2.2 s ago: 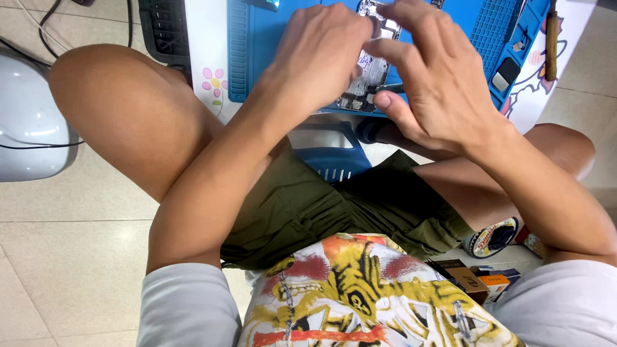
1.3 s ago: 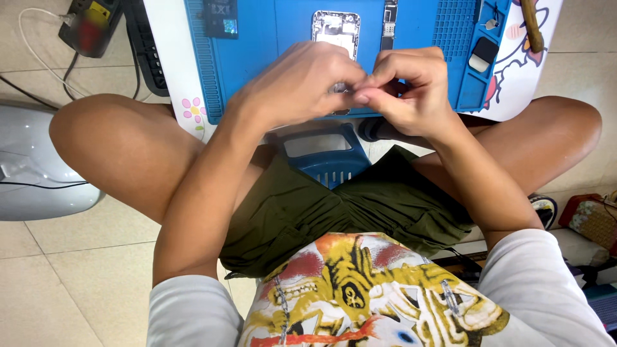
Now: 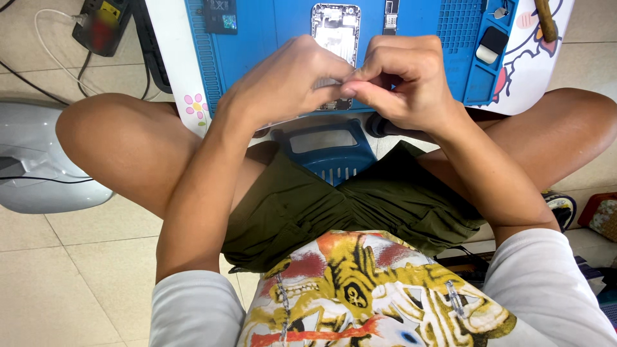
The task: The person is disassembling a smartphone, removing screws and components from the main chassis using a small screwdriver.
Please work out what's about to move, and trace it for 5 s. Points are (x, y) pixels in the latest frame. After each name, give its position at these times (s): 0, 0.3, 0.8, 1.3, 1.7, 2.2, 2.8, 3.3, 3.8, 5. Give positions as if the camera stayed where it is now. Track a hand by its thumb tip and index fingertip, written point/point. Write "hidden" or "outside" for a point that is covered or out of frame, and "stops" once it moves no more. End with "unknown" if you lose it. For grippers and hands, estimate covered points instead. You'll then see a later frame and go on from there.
left hand: (360, 93)/(336, 101) (370, 91)/(330, 89) (358, 95)/(331, 97) (359, 92)/(330, 93) (368, 80)/(329, 83) (352, 98)/(324, 99) (361, 89)/(324, 86) (362, 91)/(327, 81) (358, 94)/(328, 83) (371, 84)/(334, 78)
right hand: (340, 87)/(356, 87) (338, 91)/(358, 89) (335, 91)/(354, 90) (334, 88)/(355, 87) (337, 87)/(359, 86) (333, 90)/(352, 90) (340, 87)/(361, 85) (335, 82)/(356, 79) (341, 79)/(360, 76) (336, 74)/(355, 73)

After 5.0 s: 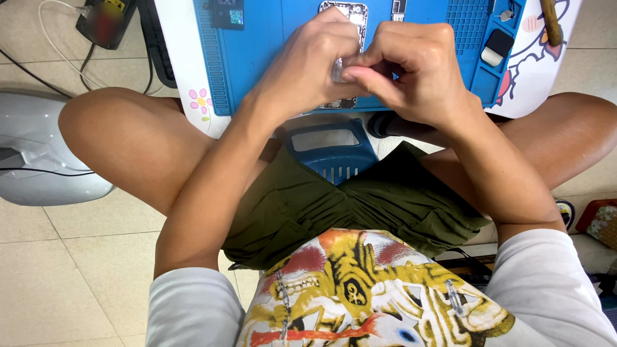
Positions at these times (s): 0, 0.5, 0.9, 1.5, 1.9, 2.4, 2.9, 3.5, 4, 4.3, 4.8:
silver smartphone chassis: (340, 54) (340, 54) (340, 54) (340, 54) (340, 54) (340, 54) (340, 54) (342, 61) (341, 63) (353, 71) (374, 62)
small blue precision screwdriver: hidden hidden hidden hidden hidden (401, 84) (362, 126) (361, 119) (359, 118) (366, 124) (438, 106)
left hand: (377, 83)/(341, 76) (358, 96)/(336, 95) (355, 96)/(350, 92) (368, 88)/(368, 79) (367, 102)/(351, 76) (340, 66)/(351, 30) (339, 66)/(348, 31) (351, 63)/(359, 20) (358, 38)/outside (361, 50)/(334, 58) (370, 54)/outside
right hand: (343, 72)/(362, 72) (336, 95)/(357, 92) (345, 91)/(365, 93) (354, 74)/(373, 76) (350, 84)/(366, 85) (373, 74)/(386, 78) (348, 120)/(355, 111) (348, 112)/(353, 107) (346, 114)/(352, 104) (346, 112)/(361, 113) (400, 101)/(394, 87)

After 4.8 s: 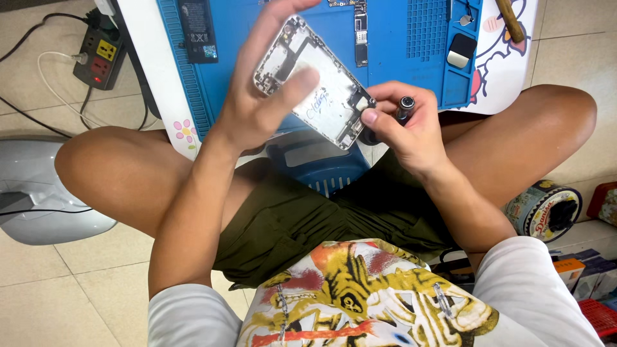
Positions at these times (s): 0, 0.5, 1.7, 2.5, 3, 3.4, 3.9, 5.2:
silver smartphone chassis: (314, 83) (327, 94) (320, 122) (319, 125) (319, 118) (333, 141) (336, 144) (335, 152)
small blue precision screwdriver: (402, 112) (405, 127) (422, 141) (427, 157) (426, 155) (403, 164) (401, 168) (415, 175)
left hand: (316, 75)/(315, 16) (356, 182)/(369, 74) (363, 195)/(352, 95) (349, 205)/(364, 95) (371, 180)/(347, 89) (390, 174)/(362, 103) (390, 177)/(362, 109) (391, 185)/(370, 118)
right hand: (365, 110)/(360, 98) (372, 133)/(357, 136) (412, 162)/(383, 113) (394, 190)/(390, 117) (372, 175)/(404, 119) (380, 175)/(378, 125) (383, 179)/(376, 129) (393, 169)/(384, 137)

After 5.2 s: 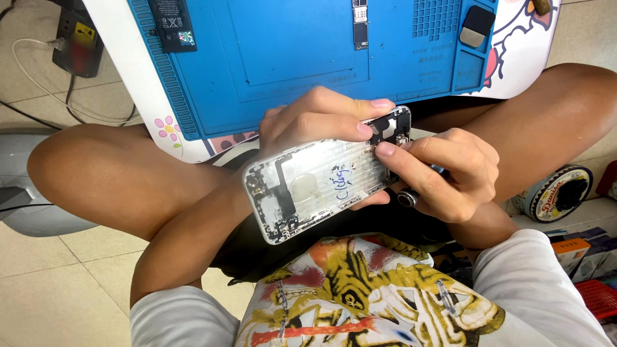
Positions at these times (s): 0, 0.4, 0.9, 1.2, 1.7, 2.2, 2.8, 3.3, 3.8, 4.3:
silver smartphone chassis: (326, 177) (327, 178) (318, 154) (318, 148) (317, 147) (314, 125) (308, 103) (313, 87) (312, 77) (305, 78)
small blue precision screwdriver: (420, 187) (421, 188) (422, 179) (417, 181) (411, 178) (406, 164) (408, 143) (407, 126) stops
left hand: (392, 205)/(368, 132) (389, 206)/(366, 135) (376, 202)/(359, 114) (366, 203)/(358, 115) (365, 196)/(355, 113) (361, 181)/(369, 86) (360, 161)/(371, 54) (358, 154)/(362, 35) (359, 144)/(357, 26) (351, 144)/(357, 32)
right hand: (394, 180)/(385, 142) (398, 170)/(387, 145) (384, 172)/(381, 140) (394, 166)/(382, 142) (370, 176)/(377, 137) (379, 152)/(391, 120) (385, 122)/(381, 87) (355, 118)/(374, 79) (353, 125)/(371, 78) (352, 134)/(374, 71)

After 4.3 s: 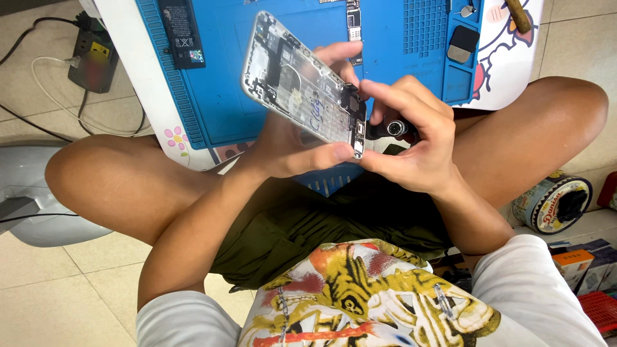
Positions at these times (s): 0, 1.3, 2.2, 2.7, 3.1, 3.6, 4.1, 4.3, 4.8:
silver smartphone chassis: (305, 89) (309, 115) (263, 73) (265, 73) (277, 77) (292, 82) (314, 80) (314, 81) (311, 85)
small blue precision screwdriver: (400, 130) (391, 153) (402, 157) (399, 126) (377, 132) (374, 129) (367, 127) (369, 130) (369, 133)
left hand: (347, 147)/(351, 48) (350, 183)/(363, 81) (290, 124)/(325, 66) (282, 109)/(321, 72) (290, 111)/(326, 77) (304, 123)/(337, 84) (319, 132)/(334, 97) (307, 136)/(335, 100) (300, 141)/(334, 101)
right hand: (349, 141)/(368, 82) (356, 156)/(357, 116) (368, 174)/(359, 134) (409, 132)/(401, 121) (368, 129)/(367, 117) (366, 126)/(363, 115) (367, 109)/(368, 155) (368, 111)/(371, 157) (363, 124)/(358, 145)

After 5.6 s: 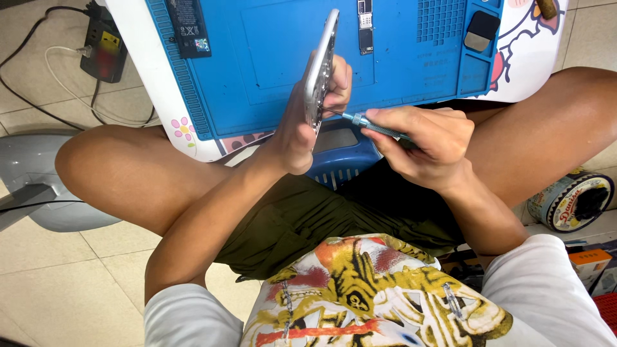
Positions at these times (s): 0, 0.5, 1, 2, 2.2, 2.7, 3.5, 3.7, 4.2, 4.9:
silver smartphone chassis: (321, 77) (321, 91) (319, 93) (305, 81) (308, 82) (301, 75) (321, 77) (323, 78) (331, 78) (331, 64)
small blue precision screwdriver: (376, 126) (379, 124) (382, 128) (380, 126) (382, 127) (374, 120) (378, 117) (372, 118) (376, 121) (373, 114)
left hand: (307, 132)/(343, 93) (304, 153)/(347, 102) (304, 151)/(348, 106) (289, 130)/(343, 95) (289, 130)/(343, 95) (286, 122)/(339, 88) (311, 133)/(348, 93) (306, 135)/(348, 94) (309, 121)/(359, 91) (310, 100)/(360, 78)
right hand: (365, 127)/(370, 114) (383, 117)/(377, 125) (365, 129)/(377, 120) (369, 123)/(374, 127) (364, 127)/(373, 120) (377, 115)/(370, 120) (364, 120)/(365, 102) (368, 111)/(365, 127) (356, 122)/(363, 111) (370, 105)/(370, 118)

